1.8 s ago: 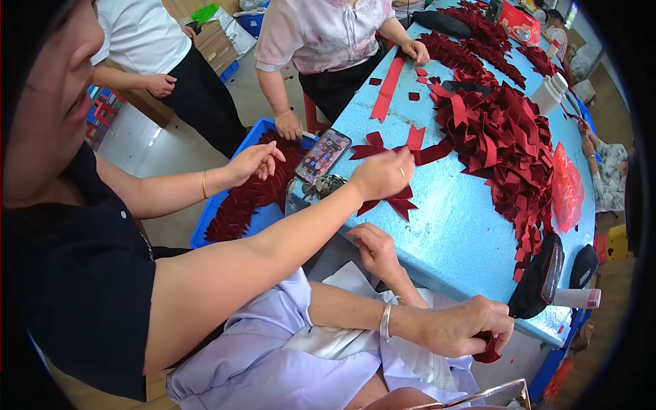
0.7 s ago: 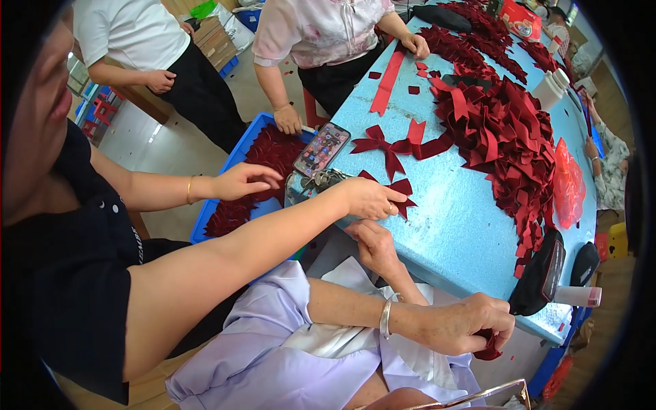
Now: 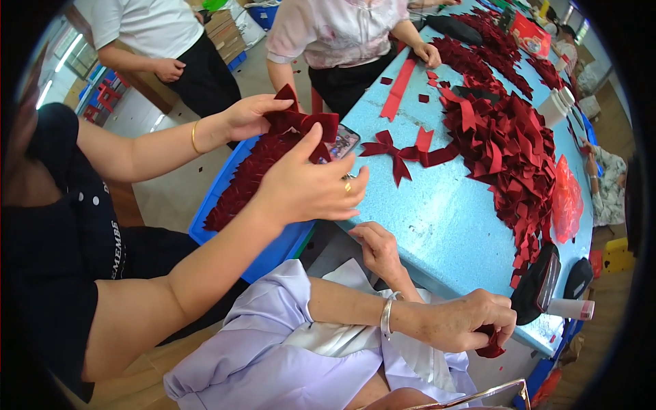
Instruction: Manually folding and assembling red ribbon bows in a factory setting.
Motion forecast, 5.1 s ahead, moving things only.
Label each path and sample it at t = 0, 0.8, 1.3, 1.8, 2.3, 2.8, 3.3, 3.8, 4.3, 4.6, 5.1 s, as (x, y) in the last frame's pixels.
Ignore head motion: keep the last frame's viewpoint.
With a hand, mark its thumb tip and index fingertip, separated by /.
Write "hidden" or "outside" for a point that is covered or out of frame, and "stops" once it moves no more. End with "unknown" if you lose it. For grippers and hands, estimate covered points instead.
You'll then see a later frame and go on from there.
dark red velvet ribbon bow: (490, 342) (489, 336) (489, 332) (490, 329) (490, 328) (487, 325) hidden hidden hidden hidden hidden
left hand: (486, 343)/(494, 342) (489, 343)/(495, 341) (486, 344)/(493, 339) (486, 341)/(493, 335) (491, 344)/(492, 333) (493, 346)/(494, 335) (489, 325)/(502, 328) (499, 309)/(510, 314) (491, 325)/(504, 323) (484, 337)/(497, 335) (485, 332)/(496, 331)

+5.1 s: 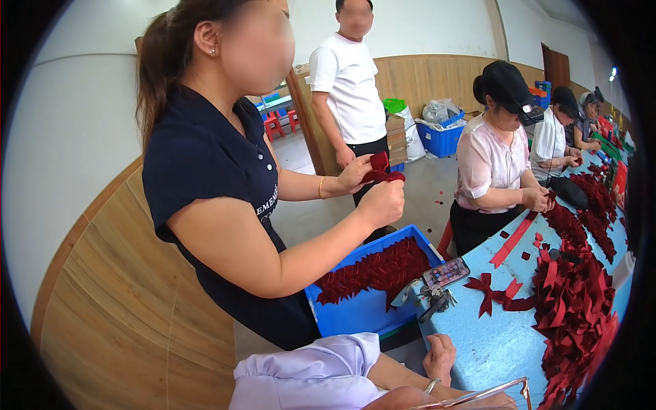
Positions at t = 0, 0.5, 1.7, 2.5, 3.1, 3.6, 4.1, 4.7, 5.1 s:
right hand: (435, 347)/(431, 340) (434, 348)/(432, 342) (421, 372)/(414, 375) (425, 374)/(416, 379) (411, 374)/(406, 380) (408, 373)/(405, 380) (403, 375)/(401, 382) (401, 375)/(399, 381) (398, 373)/(396, 380)

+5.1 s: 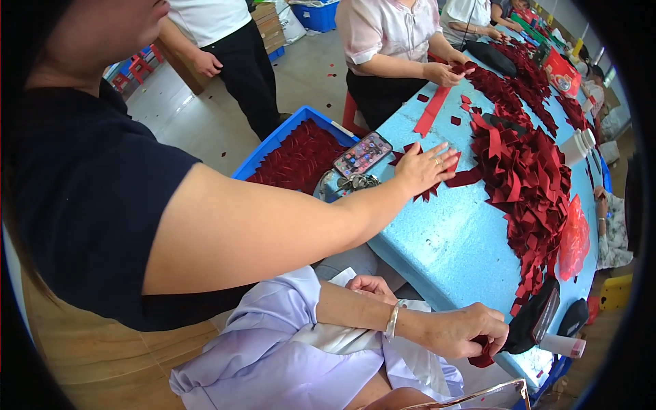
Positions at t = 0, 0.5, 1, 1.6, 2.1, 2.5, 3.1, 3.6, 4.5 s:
dark red velvet ribbon bow: (481, 353) (481, 353) (481, 352) (481, 352) (480, 353) (479, 350) (463, 329) (466, 315) (476, 321)
left hand: (480, 353)/(487, 352) (477, 353)/(485, 352) (479, 351)/(486, 350) (475, 352)/(486, 351) (478, 352)/(486, 352) (478, 350)/(487, 350) (461, 333)/(471, 330) (462, 317)/(472, 312) (476, 329)/(482, 327)
right hand: (354, 291)/(356, 297) (353, 290)/(354, 297) (353, 290)/(355, 296) (353, 290)/(355, 296) (354, 291)/(355, 296) (352, 288)/(353, 293) (295, 210)/(288, 205) (284, 209)/(282, 203) (338, 260)/(331, 257)

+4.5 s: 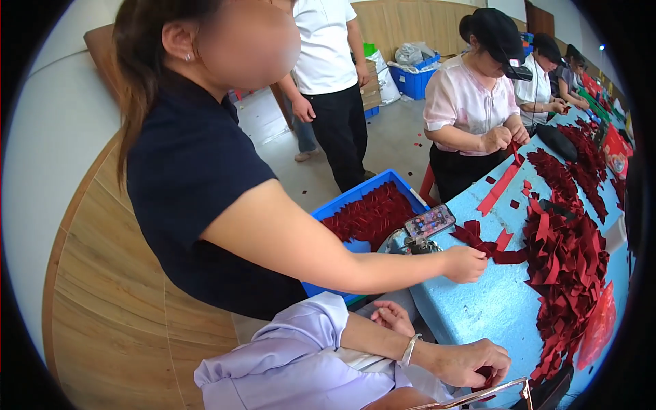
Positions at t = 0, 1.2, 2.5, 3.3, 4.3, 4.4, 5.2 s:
dark red velvet ribbon bow: (485, 377) (482, 356) stops
left hand: (483, 386)/(488, 383) (479, 352)/(488, 346) (481, 356)/(491, 350) stops
right hand: (382, 309)/(377, 305) (469, 377)/(464, 375) (488, 361)/(485, 358) (487, 359)/(484, 358) (488, 354)/(481, 357) (488, 354)/(481, 357) (487, 354)/(487, 352)

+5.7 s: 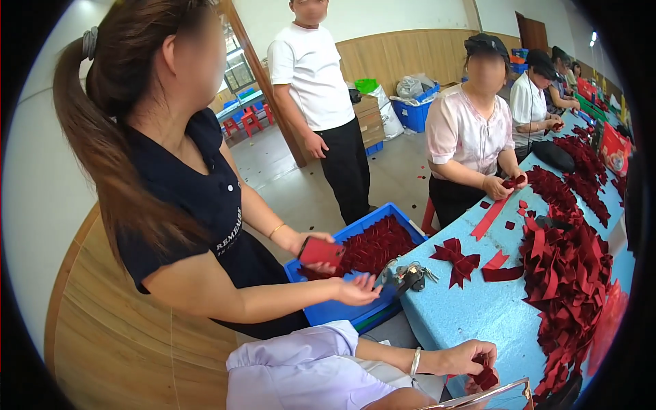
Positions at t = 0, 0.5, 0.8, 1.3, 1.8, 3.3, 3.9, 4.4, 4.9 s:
dark red velvet ribbon bow: (484, 375) (484, 364) (486, 364) (475, 343) (468, 346) stops
left hand: (484, 375)/(488, 368) (484, 369)/(488, 360) (485, 364)/(489, 356) (474, 337)/(478, 328) (468, 346)/(472, 336) (457, 349)/(461, 337) (460, 353)/(464, 341) (462, 355)/(468, 343) (463, 351)/(466, 338)
right hand: (482, 375)/(479, 372) (485, 374)/(485, 369) (490, 372)/(495, 364) (497, 364)/(506, 353) (472, 358)/(485, 349) (471, 359)/(479, 354) (469, 355)/(474, 349) (477, 358)/(478, 352) (473, 354)/(480, 346)

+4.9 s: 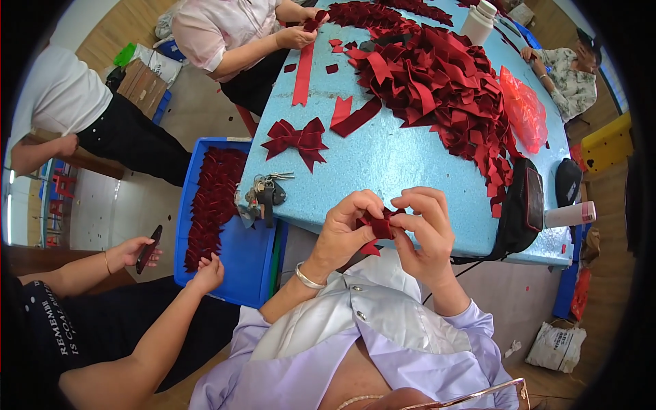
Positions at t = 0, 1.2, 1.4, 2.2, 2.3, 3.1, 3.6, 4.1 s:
left hand: (385, 232)/(376, 216) (388, 232)/(381, 220) (386, 232)/(379, 219) (387, 231)/(380, 218) (386, 231)/(379, 218) (380, 225)/(377, 214) (386, 224)/(384, 214) (374, 223)/(369, 212)

